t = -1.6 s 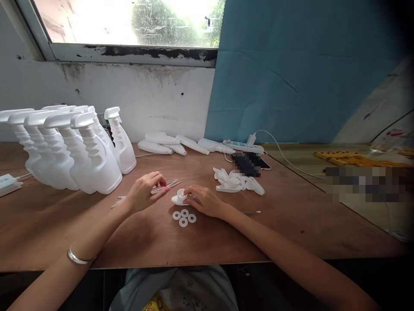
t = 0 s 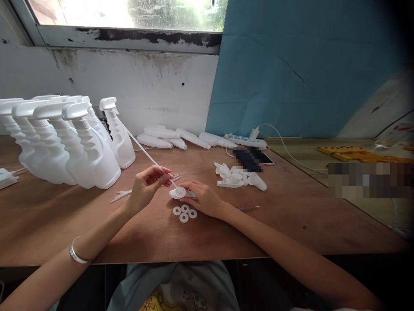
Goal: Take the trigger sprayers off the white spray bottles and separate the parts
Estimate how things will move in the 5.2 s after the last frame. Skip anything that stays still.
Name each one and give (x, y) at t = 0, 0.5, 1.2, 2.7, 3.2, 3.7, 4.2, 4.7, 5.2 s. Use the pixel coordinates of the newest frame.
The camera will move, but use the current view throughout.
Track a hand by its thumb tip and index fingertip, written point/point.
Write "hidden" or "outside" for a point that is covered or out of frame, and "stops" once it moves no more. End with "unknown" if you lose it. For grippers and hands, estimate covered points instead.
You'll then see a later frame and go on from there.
white trigger sprayer head: (179, 193) (179, 193) (178, 192) (182, 193) (182, 179) (163, 168) (156, 170) (159, 172) (154, 172)
thin white dip tube: (146, 153) (146, 153) (147, 154) (171, 146) (205, 136) (188, 128) (196, 141) (196, 150) (186, 147)
white plastic spray bottle: (214, 139) (214, 139) (214, 139) (214, 139) (214, 139) (214, 139) (208, 139) (209, 139) (249, 74)
left hand: (170, 176)/(169, 174) (172, 178)/(171, 176) (172, 179)/(171, 178) (182, 186)/(178, 187) (184, 183)/(178, 172) (157, 163)/(164, 165) (151, 164)/(155, 173) (152, 167)/(157, 175) (148, 167)/(152, 174)
right hand: (181, 199)/(179, 188) (181, 198)/(178, 188) (182, 198)/(178, 187) (182, 197)/(180, 187) (185, 183)/(185, 174) (209, 141)/(208, 138) (222, 146)/(224, 141) (222, 145)/(225, 142) (230, 111)/(230, 111)

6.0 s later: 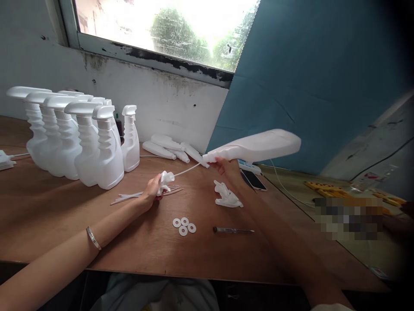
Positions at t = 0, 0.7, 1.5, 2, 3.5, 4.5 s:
white trigger sprayer head: (166, 181) (177, 192) (168, 183) (168, 185) (174, 185) (160, 171)
white plastic spray bottle: (259, 147) (242, 187) (212, 171) (213, 171) (220, 180) (203, 209)
left hand: (162, 174)/(166, 183) (180, 184)/(179, 183) (169, 176)/(168, 175) (168, 175)/(168, 176) (173, 176)/(169, 179) (155, 160)/(154, 163)
right hand: (215, 155)/(217, 156) (189, 195)/(185, 190) (236, 177)/(229, 176) (227, 184)/(233, 176) (231, 184)/(235, 176) (212, 222)/(213, 211)

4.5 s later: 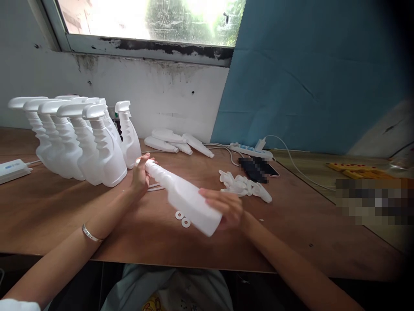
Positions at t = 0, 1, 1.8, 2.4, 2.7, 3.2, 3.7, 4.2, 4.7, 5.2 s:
white trigger sprayer head: (144, 164) (167, 132) (150, 102) (136, 110) stops
white plastic spray bottle: (188, 200) (185, 203) (161, 151) (141, 148) stops
white trigger sprayer head: hidden hidden hidden hidden hidden hidden hidden hidden (212, 188) (189, 185)
white ring washer: (179, 215) (179, 215) (179, 215) (179, 215) (179, 215) (179, 215) (179, 215) (179, 215) (180, 211) (186, 198)
left hand: (150, 154)/(150, 157) (187, 134)/(186, 138) (170, 158)/(161, 149) (151, 151)/(138, 135) (159, 159)/(149, 145) (194, 198)/(185, 171) (188, 192)/(185, 176) (183, 199)/(184, 193) (183, 214)/(181, 208) (189, 198)/(187, 197)
right hand: (209, 212)/(209, 201) (190, 234)/(191, 237) (190, 204)/(180, 200) (192, 202)/(183, 198) (192, 202)/(184, 198) (195, 203)/(198, 193) (195, 202)/(195, 193) (218, 183)/(220, 179) (224, 192)/(216, 185) (199, 198)/(192, 183)

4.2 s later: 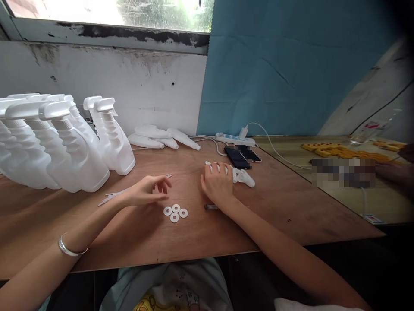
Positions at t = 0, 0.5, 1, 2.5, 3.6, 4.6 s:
white trigger sprayer head: hidden (199, 181) (176, 180) (173, 195) stops
white ring washer: (168, 211) (168, 207) (173, 194) hidden hidden hidden
left hand: (169, 196)/(170, 189) (170, 210)/(169, 205) (176, 193)/(173, 193) (179, 200)/(176, 190) (173, 197)/(176, 191) (173, 199)/(173, 196)
right hand: (204, 175)/(206, 171) (210, 184)/(203, 177) (187, 192)/(178, 178) (178, 205)/(184, 196) (180, 196)/(180, 194) (178, 197)/(178, 196)

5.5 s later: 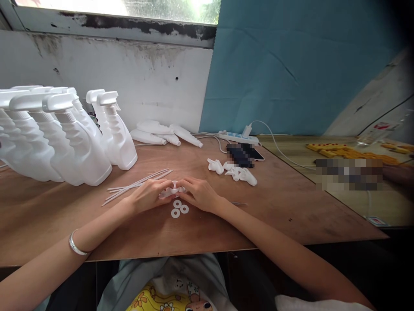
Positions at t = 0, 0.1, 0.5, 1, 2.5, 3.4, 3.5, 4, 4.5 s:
thin white dip tube: hidden hidden hidden hidden (135, 146) (143, 148) (143, 149) (141, 151) (153, 143)
left hand: (174, 195)/(174, 191) (174, 196)/(173, 191) (175, 197)/(176, 188) (175, 199)/(177, 188) (153, 161)/(151, 160) (167, 175)/(159, 171) (168, 177)/(160, 172) (164, 174)/(158, 168) (172, 179)/(168, 171)

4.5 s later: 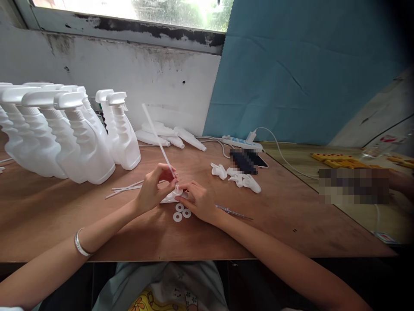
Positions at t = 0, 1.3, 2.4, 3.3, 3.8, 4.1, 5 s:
white trigger sprayer head: (173, 196) (178, 195) (176, 196) (175, 192) (173, 190) stops
thin white dip tube: (160, 144) (181, 144) (178, 146) (174, 148) (183, 151) (185, 144) hidden
white plastic spray bottle: (190, 138) (190, 138) (190, 138) (183, 135) (193, 122) (207, 27) (214, 132)
left hand: (176, 182)/(173, 174) (178, 187)/(180, 185) (181, 185)/(180, 179) (179, 192)/(177, 180) (175, 189)/(179, 178) (176, 189)/(180, 178) (179, 189)/(174, 174)
right hand: (177, 198)/(178, 190) (176, 198)/(178, 187) (176, 198)/(178, 188) (192, 147)/(195, 143) (200, 126)/(201, 133) (210, 70)/(202, 87) (183, 167)/(186, 164)

